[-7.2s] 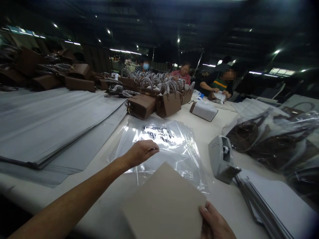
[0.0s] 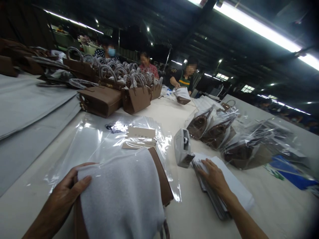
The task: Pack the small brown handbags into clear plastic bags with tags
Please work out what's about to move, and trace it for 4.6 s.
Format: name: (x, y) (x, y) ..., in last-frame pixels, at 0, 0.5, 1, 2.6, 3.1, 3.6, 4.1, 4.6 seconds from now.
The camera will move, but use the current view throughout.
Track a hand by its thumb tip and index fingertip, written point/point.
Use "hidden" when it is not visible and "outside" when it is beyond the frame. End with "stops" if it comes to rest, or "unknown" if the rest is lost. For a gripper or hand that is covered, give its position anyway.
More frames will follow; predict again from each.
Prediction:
brown handbag in white foam wrap: (124, 195) (121, 201) outside hidden (73, 172) (69, 176) (67, 184) (67, 184)
white paper sheet: (227, 181) (229, 187) (148, 180) hidden (117, 167) (115, 169) (109, 179) (109, 179)
clear plastic bag with black logo: (122, 143) (122, 143) (122, 143) (122, 143) (119, 143) (116, 142) (115, 142) (125, 142)
left hand: (91, 172)/(93, 166) (91, 172)/(92, 166) (69, 179)/(86, 168) unknown
right hand: (200, 169)/(202, 161) (210, 169)/(209, 168) outside (130, 169)/(127, 166) (127, 164)/(131, 163) (131, 149)/(133, 155) (138, 134)/(140, 139) (169, 147)/(169, 148)

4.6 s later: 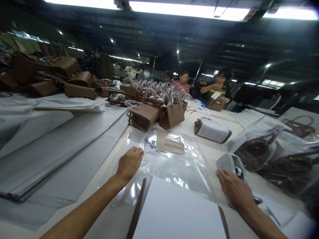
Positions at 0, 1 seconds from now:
left hand: (143, 154)/(144, 156) (153, 155)/(157, 158)
right hand: (219, 176)/(217, 177) (215, 188)/(213, 187)

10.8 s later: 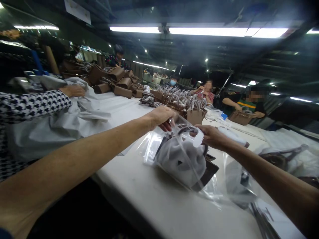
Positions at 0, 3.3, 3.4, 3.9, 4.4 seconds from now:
brown handbag in white foam wrap: (184, 161) (183, 177) (183, 178) (194, 175) (200, 207)
clear plastic bag with black logo: (187, 158) (188, 174) (188, 176) (202, 173) (206, 199)
left hand: (175, 115)/(174, 122) (220, 158)/(226, 165) (216, 156)/(221, 161) (220, 154)/(212, 153) (209, 158)/(197, 157)

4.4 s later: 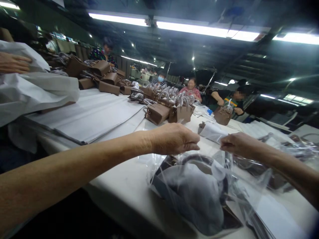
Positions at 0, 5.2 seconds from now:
brown handbag in white foam wrap: (213, 133) (208, 120)
right hand: (222, 147)/(227, 152) (218, 109)/(219, 114)

